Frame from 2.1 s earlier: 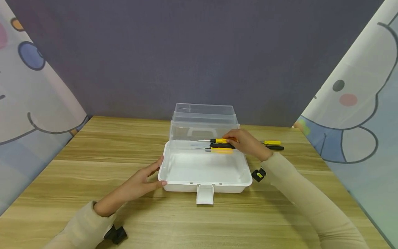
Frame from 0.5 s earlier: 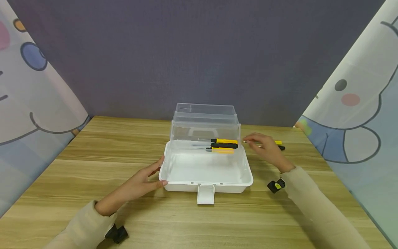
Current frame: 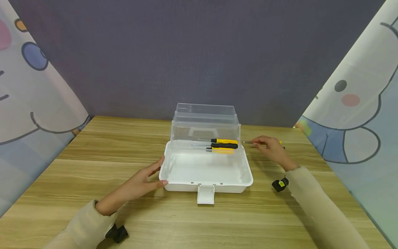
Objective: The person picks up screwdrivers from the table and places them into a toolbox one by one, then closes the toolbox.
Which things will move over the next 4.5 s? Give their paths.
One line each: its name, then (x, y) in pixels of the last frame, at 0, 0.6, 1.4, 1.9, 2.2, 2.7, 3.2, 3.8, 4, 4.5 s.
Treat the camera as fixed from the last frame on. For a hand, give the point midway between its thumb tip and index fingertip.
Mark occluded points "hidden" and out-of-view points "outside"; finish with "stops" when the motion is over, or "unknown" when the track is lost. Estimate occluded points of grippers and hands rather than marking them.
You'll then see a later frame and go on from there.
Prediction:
black-handled screwdriver: (254, 147) (254, 147) (254, 147) (254, 147) (254, 147) (254, 147) (269, 146) stops
right hand: (255, 144) (262, 144) (270, 142) (275, 137) (276, 138) (279, 141) (275, 146) (276, 151) stops

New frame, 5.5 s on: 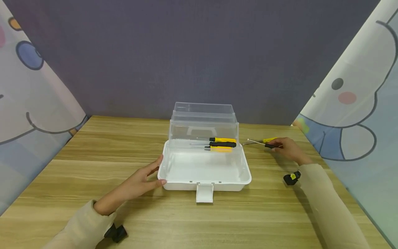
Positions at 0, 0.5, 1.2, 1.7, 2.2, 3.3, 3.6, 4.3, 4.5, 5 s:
black-handled screwdriver: (267, 145) (267, 143) (262, 143) (260, 143) (257, 143) (250, 142) (248, 142) (242, 141) (240, 141) (235, 140)
right hand: (274, 148) (275, 146) (268, 145) (265, 146) (263, 146) (255, 146) (253, 145) (247, 144) (245, 143) (239, 143)

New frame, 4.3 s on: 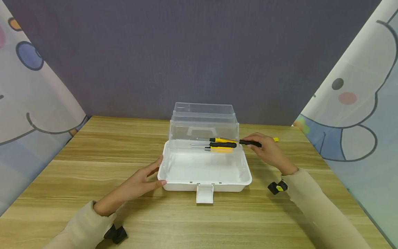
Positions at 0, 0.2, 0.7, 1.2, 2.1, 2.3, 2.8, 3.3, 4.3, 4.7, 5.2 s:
black-handled screwdriver: (243, 142) (240, 141) (235, 140) (231, 139) (225, 137) (224, 137) (220, 137) stops
right hand: (247, 145) (245, 144) (240, 143) (236, 142) (229, 139) (227, 139) (224, 138) (222, 138) (221, 137) (220, 137) (229, 136)

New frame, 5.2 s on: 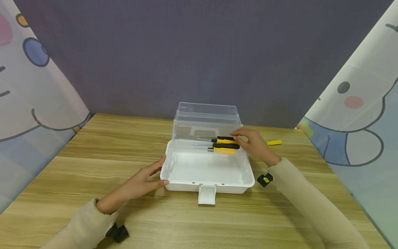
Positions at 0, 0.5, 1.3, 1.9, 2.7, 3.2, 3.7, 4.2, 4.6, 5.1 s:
right hand: (232, 138) (244, 140) (251, 144) (257, 144) (261, 142) (259, 141) (260, 142) (262, 143) (264, 144) (265, 145)

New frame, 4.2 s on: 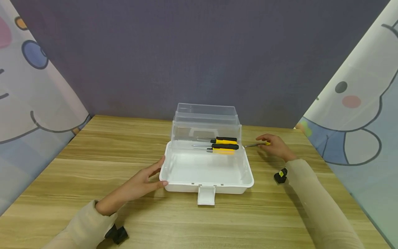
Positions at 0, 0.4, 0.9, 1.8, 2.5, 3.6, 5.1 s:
right hand: (261, 143) (262, 144) (264, 145) (267, 146) (269, 147) (268, 150) (266, 150)

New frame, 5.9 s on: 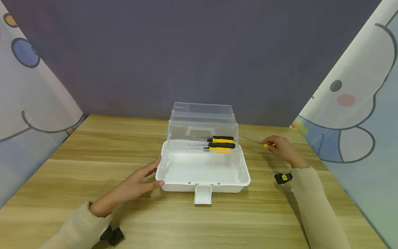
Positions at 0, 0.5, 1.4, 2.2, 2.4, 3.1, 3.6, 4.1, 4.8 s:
long yellow-handled screwdriver: (261, 143) (261, 143) (261, 141) (262, 136) (262, 135) (260, 135) (257, 136) (254, 136) (248, 137)
right hand: (268, 147) (267, 146) (268, 144) (269, 139) (271, 138) (268, 138) (264, 139) (261, 139) (255, 141)

